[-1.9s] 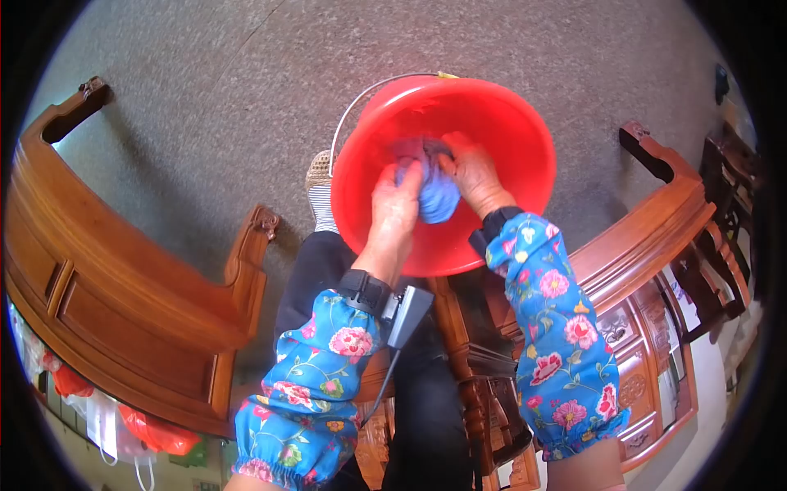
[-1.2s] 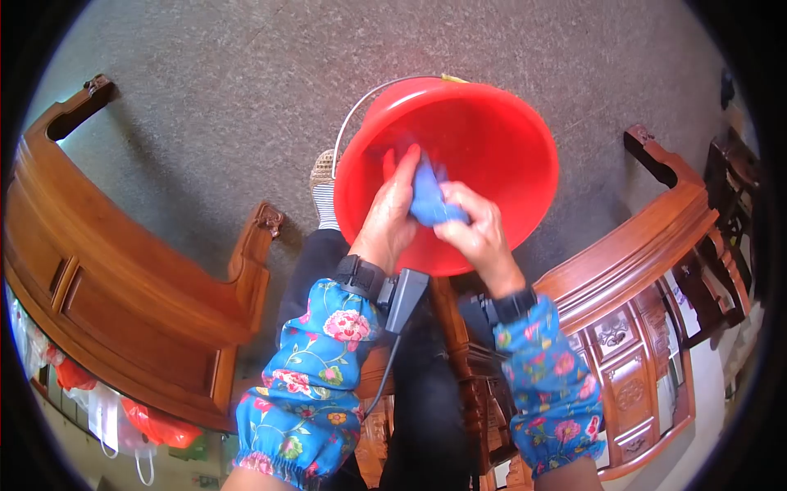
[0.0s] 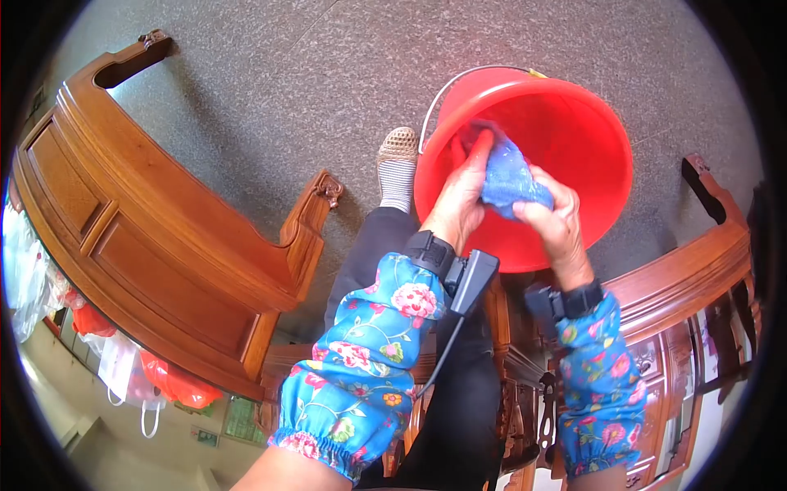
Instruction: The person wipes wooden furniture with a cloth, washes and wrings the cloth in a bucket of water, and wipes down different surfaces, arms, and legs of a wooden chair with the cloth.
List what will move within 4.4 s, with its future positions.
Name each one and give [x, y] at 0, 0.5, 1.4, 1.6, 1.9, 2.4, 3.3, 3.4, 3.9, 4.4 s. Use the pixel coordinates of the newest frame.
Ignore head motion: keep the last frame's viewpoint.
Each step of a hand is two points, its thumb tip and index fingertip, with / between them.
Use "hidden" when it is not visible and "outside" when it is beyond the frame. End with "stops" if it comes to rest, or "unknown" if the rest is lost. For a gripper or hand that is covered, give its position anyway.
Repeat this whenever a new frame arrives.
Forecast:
blue cloth: [508, 176] [505, 171] [498, 188] [501, 182] [504, 143] [531, 251] [533, 285] [534, 266] [536, 279] [548, 437]
left hand: [484, 131]/[503, 140] [481, 141]/[483, 144] [480, 147]/[492, 158] [472, 151]/[480, 153] [488, 142]/[470, 147] [505, 174]/[518, 188] [552, 335]/[549, 305] [557, 324]/[556, 272] [554, 328]/[542, 309] [536, 465]/[561, 419]
right hand: [519, 205]/[512, 188] [505, 129]/[507, 120] [502, 177]/[496, 183] [486, 142]/[493, 137] [519, 119]/[521, 106] [567, 280]/[557, 262] [532, 211]/[531, 211] [521, 201]/[516, 193] [549, 254]/[544, 207] [596, 412]/[600, 389]

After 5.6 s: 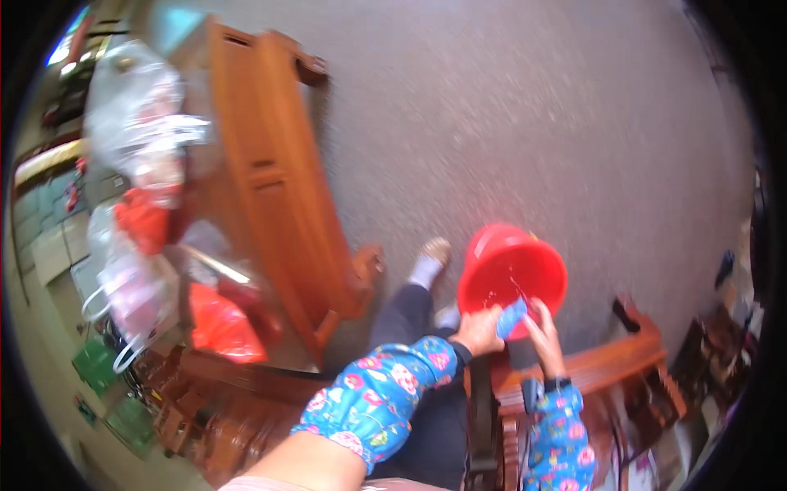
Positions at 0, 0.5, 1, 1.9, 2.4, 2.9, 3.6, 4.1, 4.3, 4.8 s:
blue cloth: [510, 318] [410, 427] [245, 443] [153, 419] [142, 402] [122, 378] [108, 356] [110, 335] [112, 338] [132, 347]
left hand: [497, 339]/[496, 320] [404, 448]/[401, 423] [260, 460]/[252, 442] [149, 422]/[153, 410] [143, 404]/[143, 398] [121, 376]/[124, 375] [115, 365]/[116, 363] [120, 340]/[124, 341] [123, 336]/[123, 336] [136, 349]/[139, 351]
right hand: [527, 318]/[534, 300] [509, 378]/[508, 368] [252, 464]/[247, 446] [147, 417]/[151, 414] [139, 402]/[140, 400] [120, 380]/[121, 376] [103, 350]/[102, 349] [110, 336]/[109, 334] [111, 338]/[113, 337] [127, 348]/[129, 347]

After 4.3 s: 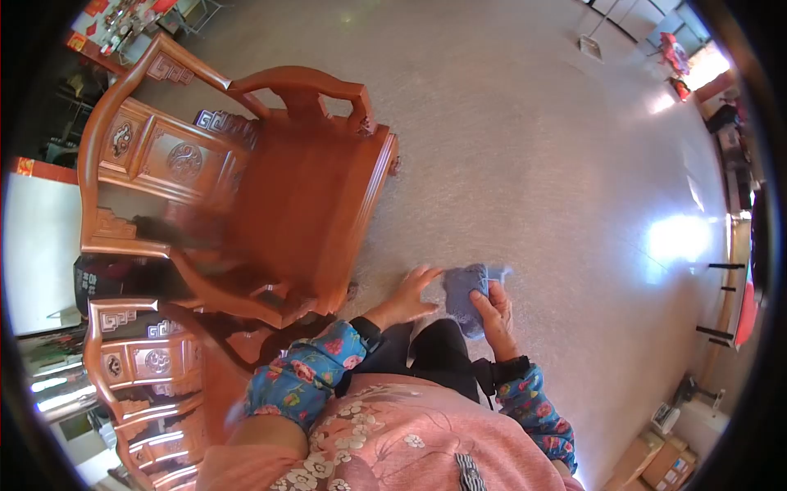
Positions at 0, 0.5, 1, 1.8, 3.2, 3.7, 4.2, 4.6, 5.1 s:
blue cloth: [469, 295] [391, 199] [344, 152] [335, 147] [295, 130] [280, 132] [255, 201] [278, 126] [252, 195]
left hand: [433, 305]/[437, 272] [374, 212]/[364, 206] [360, 154]/[349, 143] [356, 142]/[347, 136] [291, 127]/[284, 122] [275, 131]/[267, 130] [245, 205]/[236, 210] [280, 121]/[274, 120] [247, 202]/[237, 204]
right hand: [473, 293]/[471, 287] [399, 183]/[397, 183] [370, 82]/[362, 74] [339, 88]/[334, 80] [347, 96]/[336, 73] [342, 97]/[333, 78] [350, 96]/[339, 77] [347, 95]/[341, 74] [338, 96]/[341, 73]

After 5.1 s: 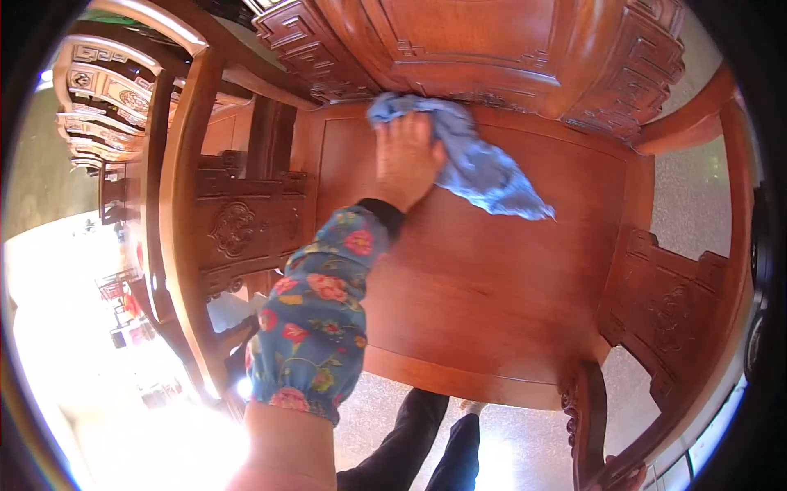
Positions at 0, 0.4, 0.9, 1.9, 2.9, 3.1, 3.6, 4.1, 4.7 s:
blue cloth: [457, 153] [358, 134] [468, 134] [636, 202] [582, 325] [601, 282] [621, 316] [675, 268] [684, 298]
left hand: [437, 145]/[425, 117] [341, 127]/[324, 119] [499, 140]/[475, 120] [643, 202]/[661, 203] [571, 356]/[590, 335] [604, 298]/[615, 272] [627, 350]/[635, 311] [689, 280]/[690, 239] [692, 333]/[701, 287]
right hand: [597, 482]/[645, 460] [594, 485]/[646, 461] [590, 487]/[643, 465] outside/[631, 473] [588, 489]/[645, 460] [590, 489]/[646, 460] [589, 489]/[649, 457] [652, 452]/[700, 410] [649, 451]/[699, 408]

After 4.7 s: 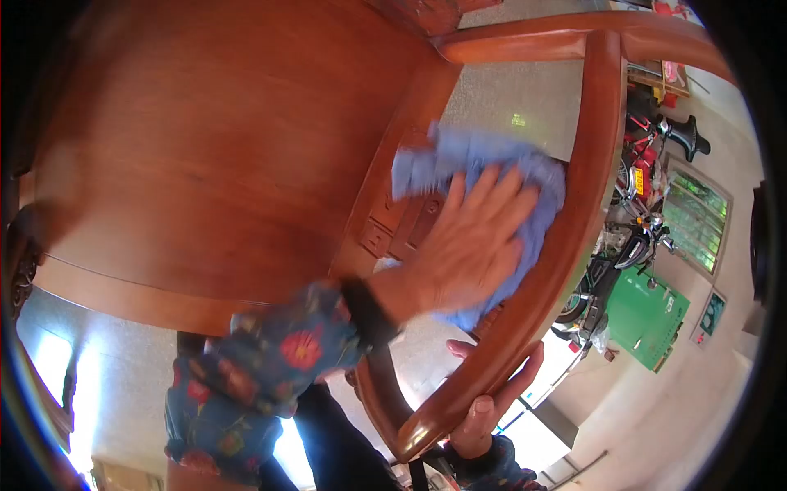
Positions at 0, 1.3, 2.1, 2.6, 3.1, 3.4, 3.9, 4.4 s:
blue cloth: [492, 203] [404, 172] [417, 131] [359, 203] [384, 150] [354, 205] [394, 246] [424, 177]
left hand: [510, 247]/[520, 194] [401, 209]/[406, 171] [419, 142]/[432, 114] [344, 256]/[360, 223] [385, 148]/[402, 120] [343, 257]/[357, 235] [389, 289]/[401, 245] [439, 207]/[449, 162]
right hand: [482, 398]/[534, 341] [486, 407]/[535, 344] [489, 403]/[539, 341] [490, 403]/[534, 343] [490, 404]/[534, 339] [499, 409]/[535, 342] [493, 405]/[535, 344] [491, 404]/[543, 340]

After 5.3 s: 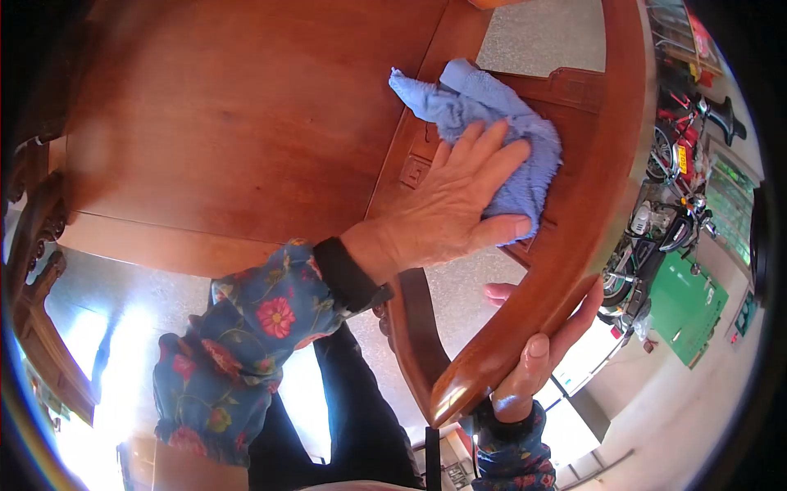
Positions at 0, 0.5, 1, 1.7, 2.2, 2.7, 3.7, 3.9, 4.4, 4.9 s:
blue cloth: [492, 137] [452, 126] [424, 128] [417, 135] [393, 194] [457, 253] [495, 73] [462, 71] [452, 71] [389, 174]
left hand: [520, 232]/[507, 144] [471, 189]/[465, 123] [432, 168]/[433, 133] [437, 177]/[426, 148] [419, 177]/[400, 172] [476, 212]/[463, 221] [546, 133]/[550, 88] [496, 118]/[492, 77] [491, 98]/[479, 63] [392, 186]/[384, 177]
right hand: [555, 339]/[593, 273] [550, 339]/[597, 276] [550, 338]/[594, 278] [547, 331]/[600, 278] [549, 337]/[588, 275] [545, 335]/[598, 273] [644, 69]/[646, 51] [643, 67]/[648, 49] [645, 74]/[647, 52] [641, 77]/[646, 49]

